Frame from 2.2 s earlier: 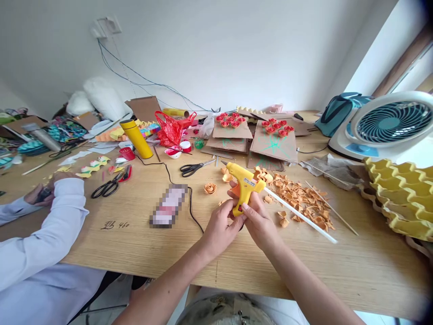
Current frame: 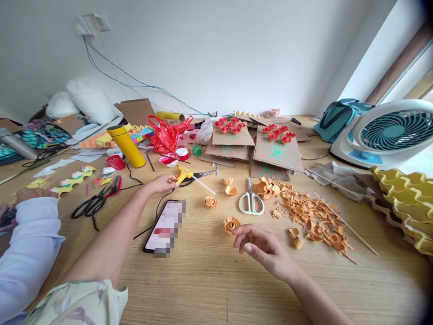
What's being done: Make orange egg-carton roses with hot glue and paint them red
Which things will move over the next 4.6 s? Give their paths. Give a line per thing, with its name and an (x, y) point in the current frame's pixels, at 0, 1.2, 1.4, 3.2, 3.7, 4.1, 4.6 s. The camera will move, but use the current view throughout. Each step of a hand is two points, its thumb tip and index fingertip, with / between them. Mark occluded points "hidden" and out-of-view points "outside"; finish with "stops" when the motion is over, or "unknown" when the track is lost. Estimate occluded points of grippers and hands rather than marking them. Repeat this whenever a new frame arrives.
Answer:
long dark paintbrush: hidden (178, 159) (173, 158) (277, 179) (282, 183) (257, 193) (245, 183)
small dish of red paint: (168, 161) (168, 161) (168, 161) (167, 158) (161, 161) (187, 179) (216, 206)
left hand: (182, 186)/(177, 185) (145, 229)/(146, 226) (146, 228)/(144, 224) (172, 165)/(164, 153) (164, 170)/(156, 150) (189, 193)/(183, 162) (215, 223)/(214, 185)
right hand: (243, 245)/(233, 236) (184, 163)/(191, 158) (179, 165)/(186, 160) (287, 191)/(280, 192) (288, 195)/(280, 198) (264, 207)/(266, 212) (252, 201)/(253, 197)

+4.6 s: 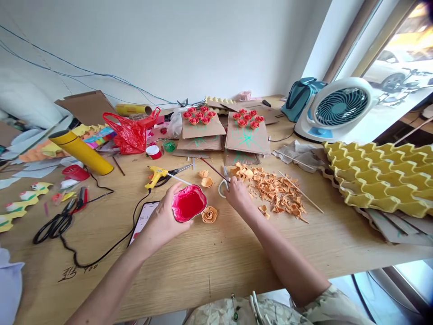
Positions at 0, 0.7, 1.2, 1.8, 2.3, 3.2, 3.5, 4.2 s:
long dark paintbrush: (219, 174) (231, 170) (237, 169) (234, 202) (247, 235) (259, 173) (250, 177) (240, 180)
small dish of red paint: (189, 203) (225, 192) (230, 194) stops
orange egg-carton rose: (210, 215) (210, 215) (210, 215) (210, 215) (210, 215) (208, 215) (200, 213) (199, 212)
white-handled scissors: (224, 183) (233, 176) (232, 172) stops
left hand: (190, 219)/(184, 183) (220, 207)/(223, 177) (224, 208)/(230, 182) (226, 195)/(233, 193) (230, 219)/(236, 214) (212, 221)/(210, 203) (205, 218)/(202, 202) (190, 199)/(190, 187)
right hand: (227, 190)/(228, 185) (235, 183)/(240, 182) (241, 176)/(241, 181) (238, 209)/(237, 221) (237, 237)/(229, 235) (241, 181)/(235, 184) (239, 183)/(235, 187) (230, 186)/(227, 192)

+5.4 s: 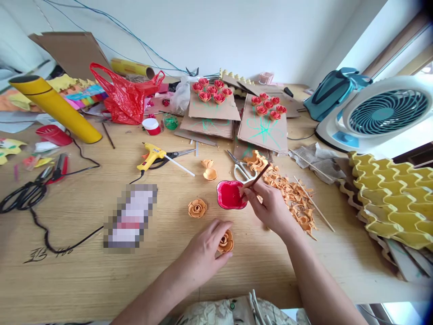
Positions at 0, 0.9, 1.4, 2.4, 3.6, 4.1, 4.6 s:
long dark paintbrush: (255, 181) (248, 182) (258, 181) (266, 190) (248, 186) (267, 188) (284, 194)
orange egg-carton rose: (225, 241) (227, 233) (228, 235) (225, 227) (226, 231) (226, 230) (221, 227)
left hand: (226, 251)/(235, 227) (231, 243)/(238, 225) (231, 246)/(236, 224) (228, 239)/(231, 215) (230, 243)/(233, 223) (231, 244)/(233, 223) (229, 239)/(230, 216)
right hand: (244, 190)/(241, 197) (239, 189)/(233, 192) (245, 190)/(242, 195) (253, 197)/(249, 201) (241, 193)/(236, 197) (251, 192)/(244, 195) (261, 198)/(252, 197)

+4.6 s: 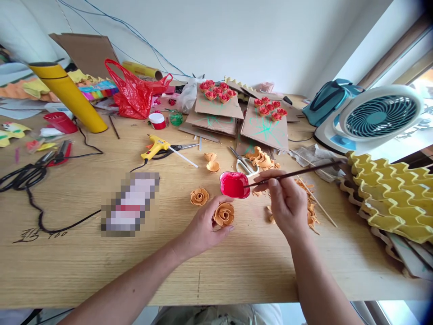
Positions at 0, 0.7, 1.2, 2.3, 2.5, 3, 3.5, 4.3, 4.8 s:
long dark paintbrush: (289, 174) (291, 172) (293, 183) (297, 213) (297, 211) (299, 237) (305, 227) (297, 234) (304, 244)
left hand: (232, 226)/(233, 203) (231, 218)/(230, 199) (230, 218)/(231, 201) (231, 221)/(234, 205) (230, 219)/(233, 204) stops
right hand: (266, 179)/(257, 180) (289, 168)/(282, 173) (283, 187)/(274, 190) (257, 218)/(246, 214) (266, 217)/(257, 215) (253, 233)/(243, 232) (254, 222)/(250, 217) (251, 225)/(245, 225) (256, 232)/(248, 230)

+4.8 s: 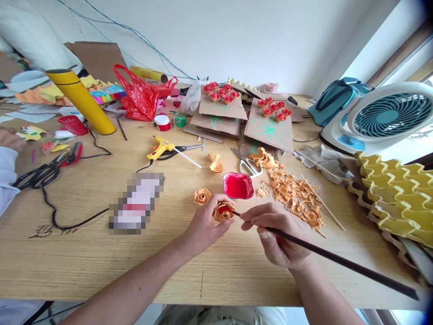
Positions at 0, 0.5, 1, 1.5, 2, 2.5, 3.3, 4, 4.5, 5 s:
long dark paintbrush: (308, 246) (316, 230) (325, 208) (275, 182) (291, 183) (300, 205) (300, 211) (308, 209) (304, 219) (304, 220)
orange egg-carton rose: (225, 212) (225, 212) (224, 211) (220, 203) (222, 204) (224, 209) (224, 212) (223, 208) stops
left hand: (232, 218)/(232, 205) (234, 220)/(232, 206) (236, 218)/(233, 204) (227, 209)/(226, 194) (230, 210)/(229, 196) (234, 216)/(233, 209) (235, 216)/(235, 207) (231, 212)/(232, 201) (233, 212)/(229, 200) (233, 210)/(226, 200)
right hand: (259, 233)/(251, 230) (264, 227)/(257, 223) (284, 205)/(275, 204) (261, 188)/(255, 191) (268, 189)/(262, 192) (271, 209)/(261, 208) (269, 213)/(258, 213) (274, 209)/(266, 208) (266, 217)/(257, 214) (267, 216)/(258, 214)

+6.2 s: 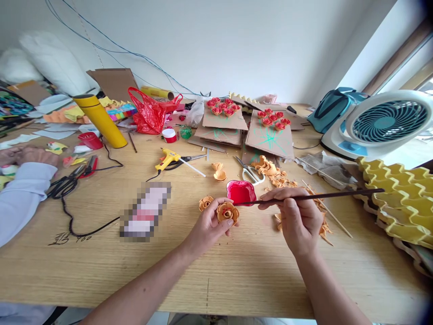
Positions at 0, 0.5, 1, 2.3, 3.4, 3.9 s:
long dark paintbrush: (306, 197) (295, 205) (306, 215) (313, 212) (312, 200) (310, 209)
right hand: (288, 200)/(277, 198) (273, 209)/(263, 209) (274, 216)/(263, 215) (281, 213)/(270, 213) (281, 205)/(278, 203) (272, 215)/(265, 214)

